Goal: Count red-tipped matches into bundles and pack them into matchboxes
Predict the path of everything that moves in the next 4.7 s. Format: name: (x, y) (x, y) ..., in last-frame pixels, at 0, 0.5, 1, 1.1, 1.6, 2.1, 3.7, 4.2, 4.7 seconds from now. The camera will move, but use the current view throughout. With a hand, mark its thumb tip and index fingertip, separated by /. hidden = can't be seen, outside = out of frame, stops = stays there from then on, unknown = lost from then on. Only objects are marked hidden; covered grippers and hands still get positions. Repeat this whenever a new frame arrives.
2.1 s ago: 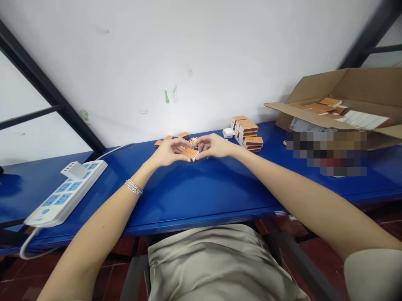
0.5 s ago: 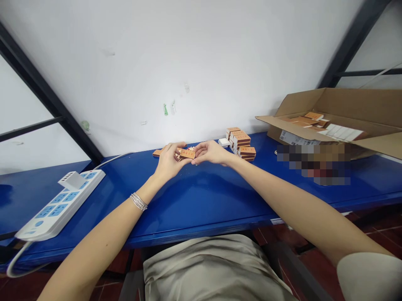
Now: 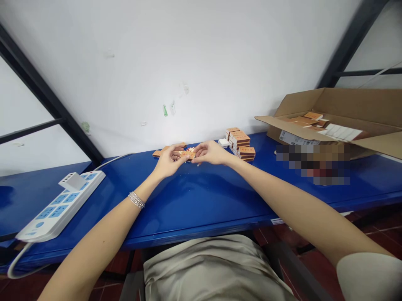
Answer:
orange matchbox: (188, 156) (192, 156) (247, 145) stops
white matchbox tray: (218, 152) (218, 152) (218, 152) (218, 152) (218, 152) (218, 152) (202, 164) (195, 170) (197, 172)
left hand: (189, 157)/(185, 147) (179, 147)/(177, 148) (182, 152)/(180, 150) (182, 152)/(180, 151) (164, 157)/(165, 151) (163, 156)/(161, 150) unknown
right hand: (190, 164)/(193, 156) (200, 163)/(198, 155) (253, 149)/(251, 143) (254, 150)/(252, 145) (247, 121)/(248, 119) (196, 165)/(194, 161) (207, 169)/(197, 157) (197, 174)/(191, 163) (188, 161)/(189, 161)

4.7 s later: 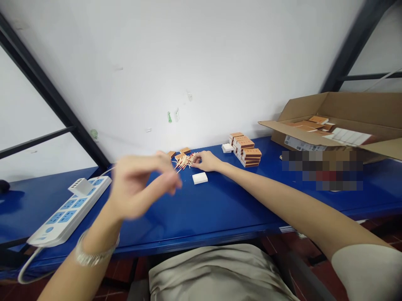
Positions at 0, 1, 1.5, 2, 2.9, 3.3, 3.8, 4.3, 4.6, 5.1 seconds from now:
red-tipped match: hidden (191, 170) (190, 181) stops
red-tipped match: hidden hidden (188, 174) (193, 182) stops
left hand: (184, 167)/(181, 178) (175, 167)/(172, 169) (181, 172)/(179, 173) (181, 167)/(179, 170) (181, 168)/(180, 167) (182, 169)/(182, 168) (182, 171)/(183, 170) (182, 175)/(187, 174) (183, 177)/(188, 178) (184, 170)/(184, 170)
right hand: (192, 166)/(194, 166) (196, 169)/(196, 170) (195, 174)/(195, 176) (196, 177)/(194, 179) (195, 177)/(192, 179) (199, 168)/(197, 168) (198, 166)/(198, 168) (196, 169)/(195, 170) (191, 168)/(194, 170) (198, 165)/(199, 167)

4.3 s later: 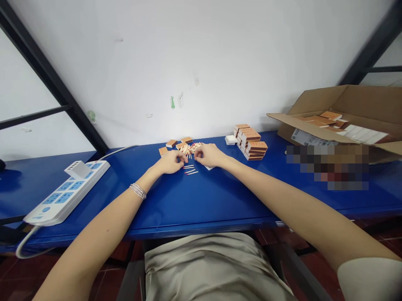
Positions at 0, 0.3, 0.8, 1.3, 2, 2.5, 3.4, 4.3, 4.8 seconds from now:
left hand: (181, 164)/(187, 163) (183, 166)/(188, 167) (184, 159)/(184, 159) (185, 159)/(184, 159) (181, 159)/(180, 163) (181, 157)/(179, 162) (185, 157)/(184, 161) (184, 158)/(180, 162) (178, 155)/(178, 156)

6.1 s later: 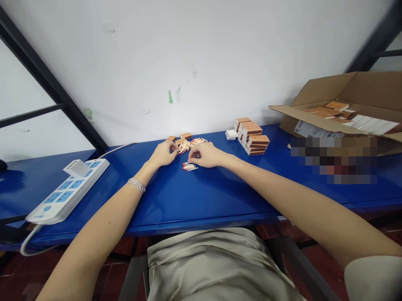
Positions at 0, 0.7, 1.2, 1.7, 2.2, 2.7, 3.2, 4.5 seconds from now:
left hand: (179, 151)/(178, 152) (186, 153)/(185, 155) (184, 153)/(182, 155) (181, 152)/(180, 154) (184, 155)/(183, 157) (178, 152)/(178, 152) (177, 150)/(178, 152) (188, 159)/(186, 161)
right hand: (191, 159)/(191, 161) (192, 152)/(191, 151) (193, 160)/(193, 162) (195, 158)/(194, 160) (195, 153)/(195, 154) stops

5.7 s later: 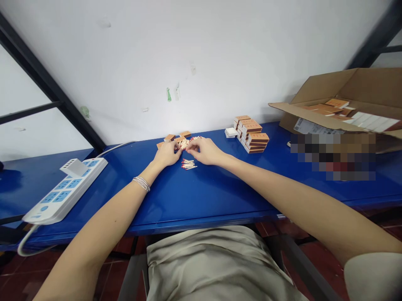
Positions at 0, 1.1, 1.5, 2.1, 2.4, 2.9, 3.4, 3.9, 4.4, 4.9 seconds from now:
left hand: (182, 150)/(180, 151) (185, 153)/(184, 154) (181, 150)/(183, 150) (185, 155)/(184, 156) (186, 150)/(185, 151) (185, 148)/(186, 152) (183, 156)/(182, 157) (185, 156)/(185, 156) (180, 155)/(181, 155) (186, 155)/(187, 157)
right hand: (189, 150)/(186, 152) (196, 148)/(193, 148) (198, 147)/(195, 148) (199, 147)/(197, 148) (201, 144)/(198, 144) (201, 141)/(199, 142) (202, 144)/(200, 145) (201, 147)/(199, 148) (196, 155)/(193, 158) (194, 155)/(189, 158)

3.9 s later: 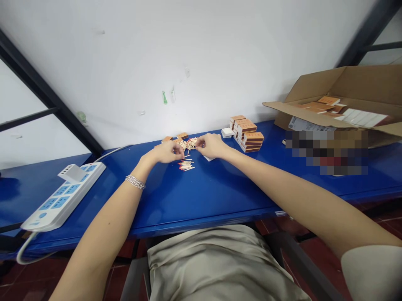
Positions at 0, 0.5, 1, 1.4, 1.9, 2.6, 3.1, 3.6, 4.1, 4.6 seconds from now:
left hand: (182, 158)/(182, 158) (177, 157)/(178, 157) (183, 157)/(184, 159) (188, 152)/(187, 156) (184, 159)/(183, 160) (184, 160)/(187, 160) (186, 150)/(183, 152) (181, 150)/(181, 152) (184, 149)/(184, 150) (186, 144)/(186, 147)
right hand: (197, 148)/(196, 149) (193, 156)/(191, 159) (191, 157)/(187, 159) (198, 149)/(195, 150) (196, 151)/(192, 153) (194, 150)/(191, 151) (197, 152)/(190, 151) (198, 153)/(190, 153) (195, 150)/(191, 150) (197, 147)/(192, 147)

